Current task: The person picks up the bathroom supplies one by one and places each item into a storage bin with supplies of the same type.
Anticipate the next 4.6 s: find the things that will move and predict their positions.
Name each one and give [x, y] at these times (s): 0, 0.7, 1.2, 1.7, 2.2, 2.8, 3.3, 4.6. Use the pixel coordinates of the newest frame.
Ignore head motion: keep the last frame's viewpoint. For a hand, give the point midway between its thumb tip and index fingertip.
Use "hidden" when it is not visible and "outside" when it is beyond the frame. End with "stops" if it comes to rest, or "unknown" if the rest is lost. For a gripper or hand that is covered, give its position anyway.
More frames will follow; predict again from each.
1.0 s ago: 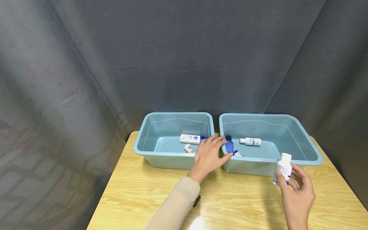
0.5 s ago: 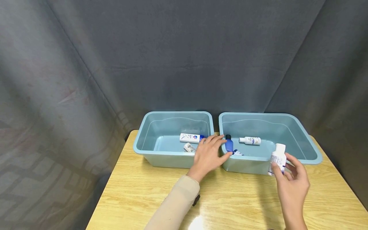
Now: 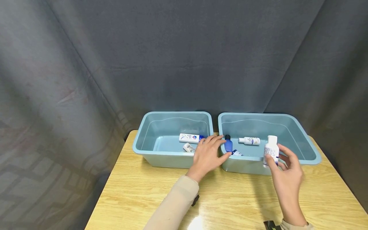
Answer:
white bottle with wide white cap and blue label: [271, 151] [268, 144] [267, 141] [266, 137] [266, 135] [265, 135] [264, 138] [256, 147]
right hand: [278, 152] [275, 143] [274, 138] [272, 135] [272, 133] [270, 133] [268, 136] unknown

